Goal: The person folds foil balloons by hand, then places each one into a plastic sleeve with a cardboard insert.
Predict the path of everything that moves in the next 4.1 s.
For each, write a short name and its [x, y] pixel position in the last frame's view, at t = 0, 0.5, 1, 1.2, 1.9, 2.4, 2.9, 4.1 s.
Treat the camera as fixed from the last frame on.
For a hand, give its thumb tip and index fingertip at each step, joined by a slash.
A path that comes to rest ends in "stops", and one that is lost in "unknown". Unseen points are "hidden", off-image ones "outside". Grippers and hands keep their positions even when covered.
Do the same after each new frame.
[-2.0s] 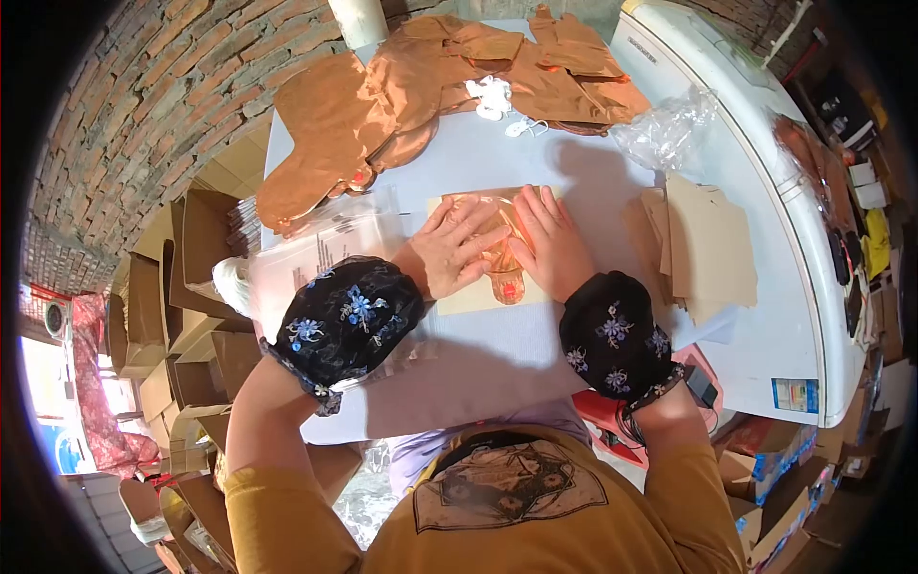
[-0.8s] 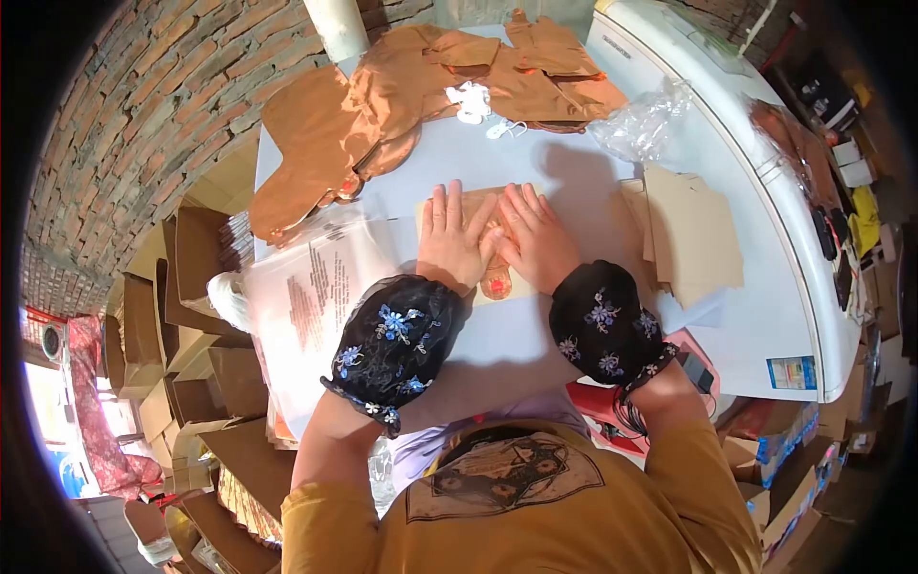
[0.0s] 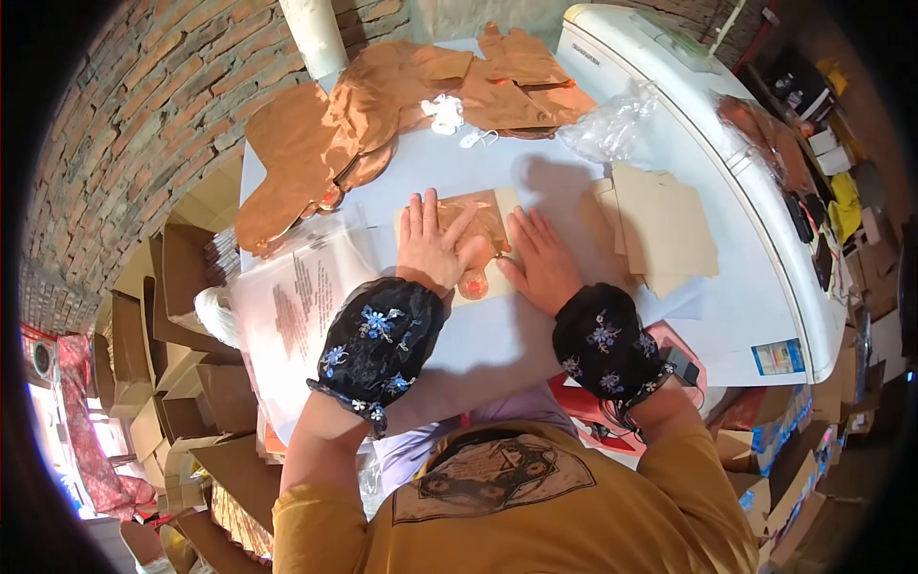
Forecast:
beige cardboard insert: [480, 251] [491, 265] [497, 275] [500, 283] [524, 339] [615, 311] [642, 229] [640, 225]
right hand: [503, 262]/[512, 219] [503, 267]/[517, 224] [506, 279]/[522, 235] [511, 294]/[530, 248] [567, 371]/[574, 321] [682, 329]/[667, 283] [672, 289]/[664, 244] [595, 271]/[597, 233]

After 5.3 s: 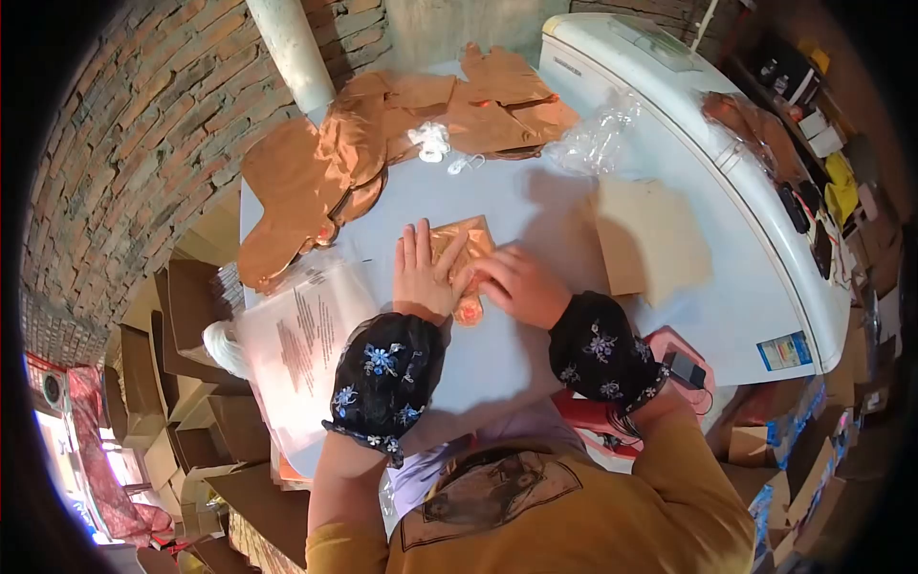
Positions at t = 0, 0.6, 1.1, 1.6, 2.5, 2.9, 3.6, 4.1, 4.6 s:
left hand: [465, 268]/[460, 231] [465, 266]/[462, 231] [467, 267]/[452, 224] [445, 268]/[446, 240] [459, 321]/[449, 304] [454, 297]/[442, 299] [453, 299]/[451, 287] [462, 300]/[456, 297] [457, 296]/[453, 295]

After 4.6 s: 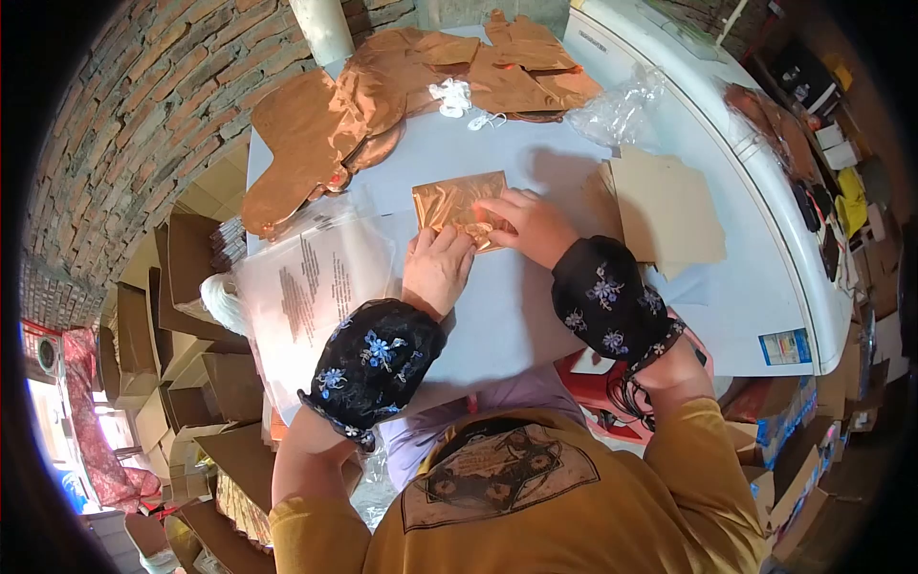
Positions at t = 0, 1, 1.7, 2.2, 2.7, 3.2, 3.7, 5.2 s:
left hand: [471, 249]/[467, 247] [470, 248]/[466, 247] [468, 250]/[461, 250] [469, 249]/[463, 246] [467, 248]/[466, 239] [356, 201]/[367, 196] [426, 193]/[409, 180] [447, 210]/[455, 209]
right hand: [493, 232]/[483, 207] [489, 267]/[492, 259] [491, 271]/[487, 258] [485, 264]/[485, 258] [482, 266]/[485, 258] [479, 264]/[486, 263] [480, 260]/[485, 260] [469, 264]/[485, 246]

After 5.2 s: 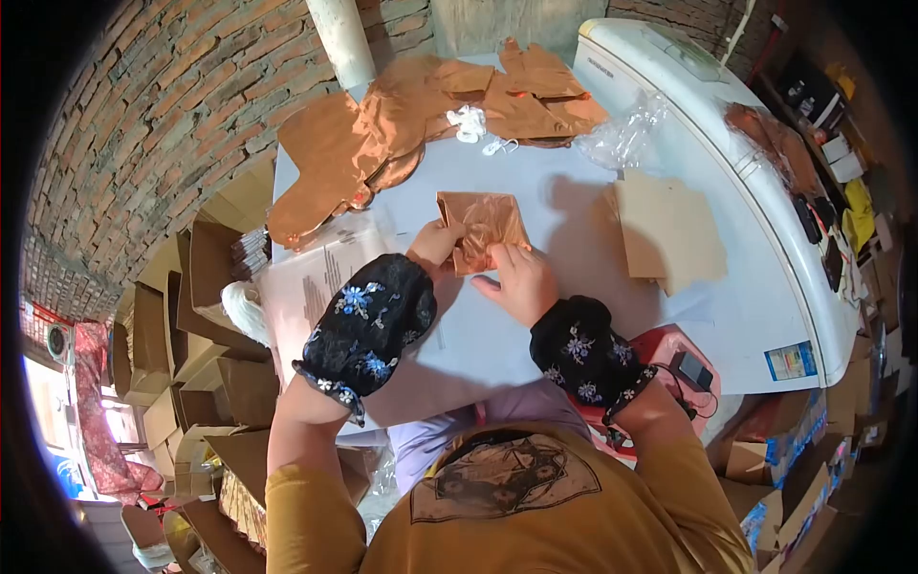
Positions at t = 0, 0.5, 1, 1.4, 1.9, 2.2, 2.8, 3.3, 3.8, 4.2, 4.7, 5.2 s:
folded copper foil balloon: [483, 230] [481, 230] [484, 226] [482, 206] [530, 254] [554, 245] [535, 323] [530, 306] [512, 292] [506, 292] [575, 283] [597, 261]
clear plastic sleeve with printed warning: [341, 294] [341, 294] [341, 294] [355, 306] [385, 291] [431, 267] [460, 260] [458, 261] [454, 263] [446, 260] [382, 278] [347, 284]
left hand: [461, 228]/[469, 228] [456, 228]/[461, 229] [459, 226]/[463, 227] [373, 276]/[358, 256] [429, 324]/[415, 287] [469, 311]/[456, 280] [468, 301]/[468, 292] [469, 305]/[468, 300] [488, 310]/[483, 296] [472, 301]/[469, 288] [359, 302]/[353, 276] [431, 271]/[418, 264]
right hand: [480, 279]/[495, 261] [489, 269]/[489, 265] [485, 269]/[484, 263] [506, 246]/[506, 242] [556, 261]/[550, 253] [583, 259]/[573, 250] [570, 323]/[562, 321] [558, 305]/[549, 305] [531, 294]/[523, 294] [523, 296]/[514, 293] [606, 297]/[600, 294] [634, 277]/[620, 270]

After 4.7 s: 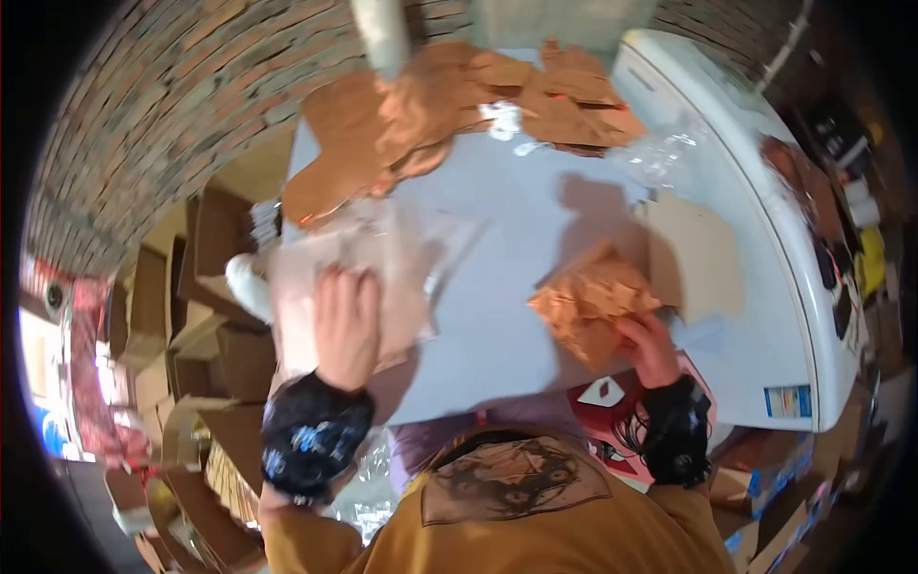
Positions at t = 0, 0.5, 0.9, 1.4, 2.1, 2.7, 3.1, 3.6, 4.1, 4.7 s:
folded copper foil balloon: [594, 301] [621, 284] [679, 323] [593, 301] [534, 283] [542, 285] [540, 283] [538, 282] stops
beige cardboard insert: [694, 255] [694, 255] [675, 250] [531, 252] [508, 285] [523, 285] stops
clear plastic sleeve with printed warning: [394, 273] [362, 274] [347, 292] stops
left hand: [370, 300]/[367, 272] [450, 275]/[436, 265] [642, 275]/[632, 282] [512, 305]/[508, 308] [500, 332]/[489, 339] [542, 295]/[543, 255] [551, 312]/[547, 266] [549, 318]/[549, 269] [554, 325]/[550, 268] [554, 328]/[552, 268]
right hand: [623, 320]/[617, 316] [655, 306]/[641, 295] [702, 350]/[698, 328] [625, 320]/[614, 311] [561, 294]/[554, 290] [556, 293]/[553, 292] [558, 295]/[557, 303] [579, 283]/[579, 276] [565, 247]/[566, 240] [547, 231]/[547, 230]

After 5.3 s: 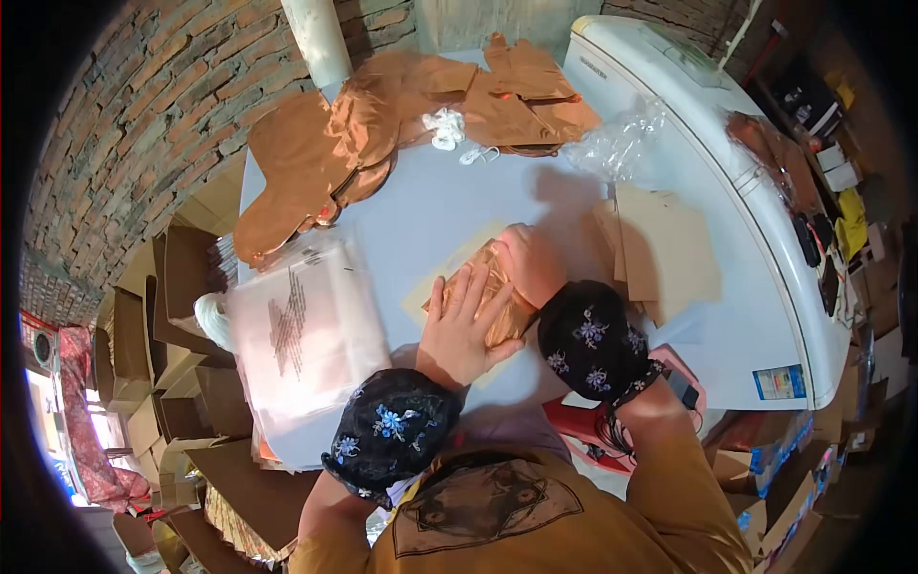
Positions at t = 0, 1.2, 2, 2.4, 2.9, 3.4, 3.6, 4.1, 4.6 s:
folded copper foil balloon: [488, 297] [496, 300] [501, 304] [501, 302] [510, 305] [521, 315] stops
beige cardboard insert: [480, 301] [480, 301] [495, 299] [493, 296] [509, 300] [517, 313] [515, 316] [515, 312] [514, 306]
left hand: [519, 344]/[509, 284] [515, 347]/[511, 289] [514, 346]/[508, 282] [516, 347]/[507, 282] [475, 228]/[472, 210] [487, 158]/[490, 160] [452, 185]/[456, 175] [451, 182]/[458, 173] [443, 183]/[442, 169]
right hand: [499, 247]/[505, 245] [561, 271]/[559, 259] [527, 312]/[520, 302] [527, 314]/[520, 306] [546, 316]/[537, 317] [559, 324]/[551, 325] [558, 325]/[549, 326] [556, 324]/[547, 321] [555, 321]/[547, 320]

